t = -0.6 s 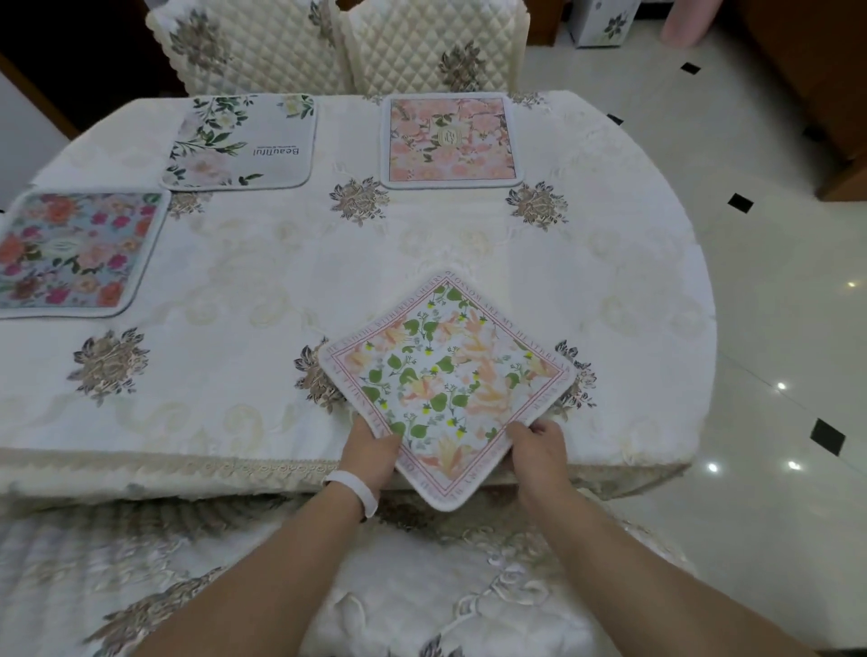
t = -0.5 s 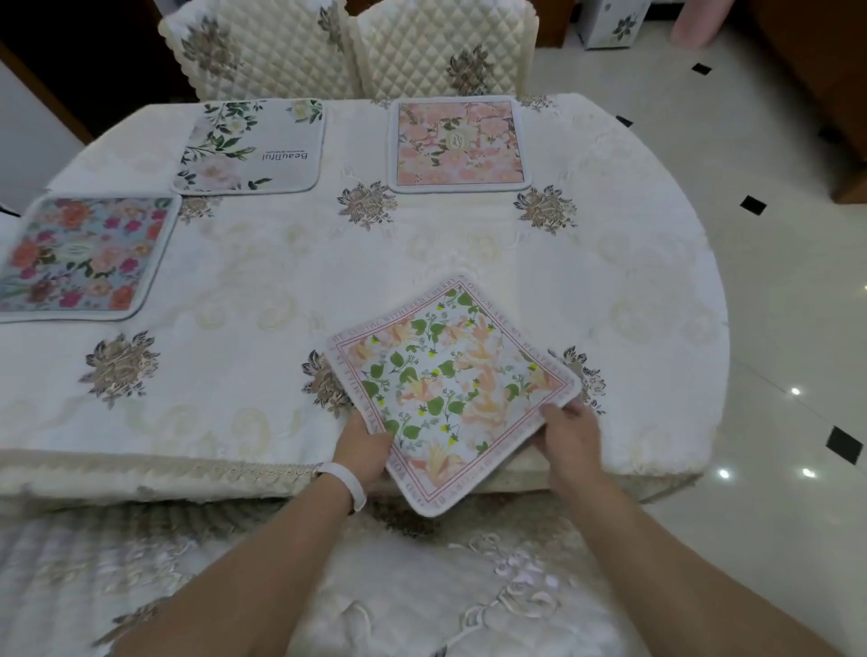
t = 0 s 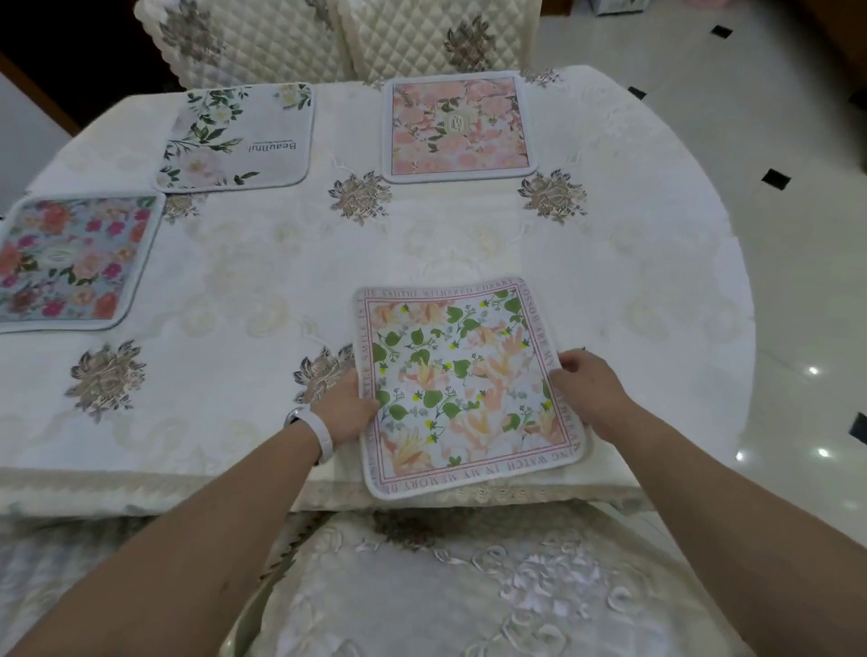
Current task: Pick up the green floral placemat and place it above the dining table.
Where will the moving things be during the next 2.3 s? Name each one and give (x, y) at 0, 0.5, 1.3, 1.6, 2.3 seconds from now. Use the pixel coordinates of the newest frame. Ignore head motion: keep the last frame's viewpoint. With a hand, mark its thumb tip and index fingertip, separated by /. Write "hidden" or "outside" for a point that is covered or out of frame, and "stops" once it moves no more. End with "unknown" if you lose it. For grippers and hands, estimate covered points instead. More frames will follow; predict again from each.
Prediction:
left hand: (381, 401)/(385, 372) (403, 407)/(380, 376) (411, 487)/(385, 414) (411, 484)/(383, 412) (414, 467)/(385, 415)
right hand: (554, 372)/(545, 367) (559, 402)/(559, 382) (550, 480)/(568, 409) (552, 480)/(570, 411) (563, 446)/(573, 407)

